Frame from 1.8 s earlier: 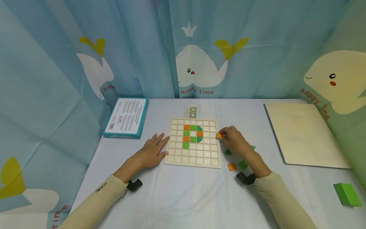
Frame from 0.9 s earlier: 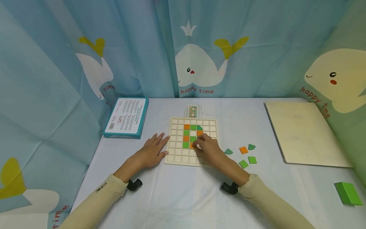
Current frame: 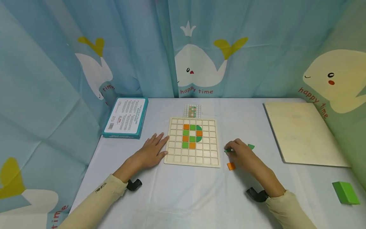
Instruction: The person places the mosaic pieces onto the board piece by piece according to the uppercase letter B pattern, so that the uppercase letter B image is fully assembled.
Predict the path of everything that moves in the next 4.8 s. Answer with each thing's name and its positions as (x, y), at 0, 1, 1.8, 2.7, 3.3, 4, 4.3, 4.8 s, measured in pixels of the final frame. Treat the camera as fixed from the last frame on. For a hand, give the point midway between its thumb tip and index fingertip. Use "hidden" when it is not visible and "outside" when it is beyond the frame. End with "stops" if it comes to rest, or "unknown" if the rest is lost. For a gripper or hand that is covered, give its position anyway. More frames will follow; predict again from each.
teal quarter-circle tile: (228, 151) (229, 147) (230, 148) (222, 146) (199, 144) stops
right hand: (233, 152) (235, 146) (234, 150) (229, 147) (207, 146) (220, 138) (243, 137) (259, 146)

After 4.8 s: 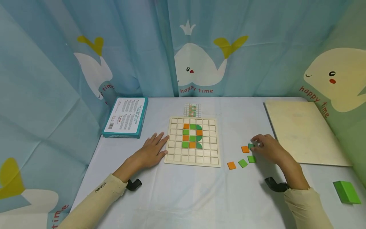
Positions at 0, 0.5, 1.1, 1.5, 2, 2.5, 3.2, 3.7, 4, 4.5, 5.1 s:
orange square tile: (245, 149) (245, 149) (245, 149) (239, 149) (212, 147) (185, 151) stops
teal quarter-circle tile: (251, 146) (249, 146) (243, 145) stops
green square tile: (252, 159) (252, 159) (252, 159) (252, 159) (252, 159) (252, 159) (252, 159) (251, 159) (248, 154) (236, 150) (202, 153)
right hand: (259, 146) (256, 147) (250, 146) (245, 151) (219, 148) (192, 153) (204, 153) (261, 159) (257, 156) (242, 152) (210, 155)

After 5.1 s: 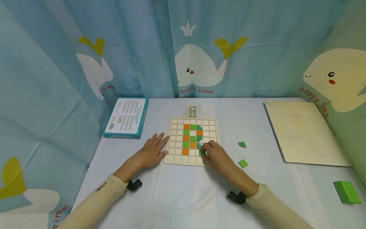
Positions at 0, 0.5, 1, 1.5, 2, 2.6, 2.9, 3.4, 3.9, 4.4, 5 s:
green square tile: (243, 163) (243, 163) (243, 164) (240, 158) (228, 148) (200, 149) (187, 156) (185, 158) stops
orange square tile: (232, 166) (232, 166) (232, 166) (232, 166) (232, 166) (232, 166) (232, 166) (232, 166) (231, 165) (228, 158) (195, 156)
right hand: (210, 155) (209, 156) (245, 156) (249, 160) (235, 149) (207, 150) (195, 158) (197, 161) (235, 164) (235, 160) (202, 158)

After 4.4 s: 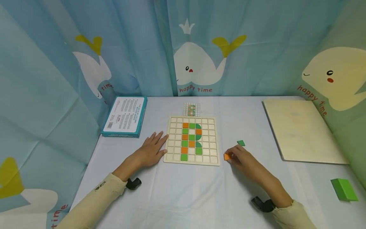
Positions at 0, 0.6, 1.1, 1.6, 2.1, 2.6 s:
teal quarter-circle tile: (241, 142) (241, 142) (241, 142) (241, 142) (241, 143) (234, 140)
orange square tile: (227, 156) (194, 155) (191, 157) stops
right hand: (234, 158) (201, 156) (199, 160) (215, 148) (250, 144) (240, 142)

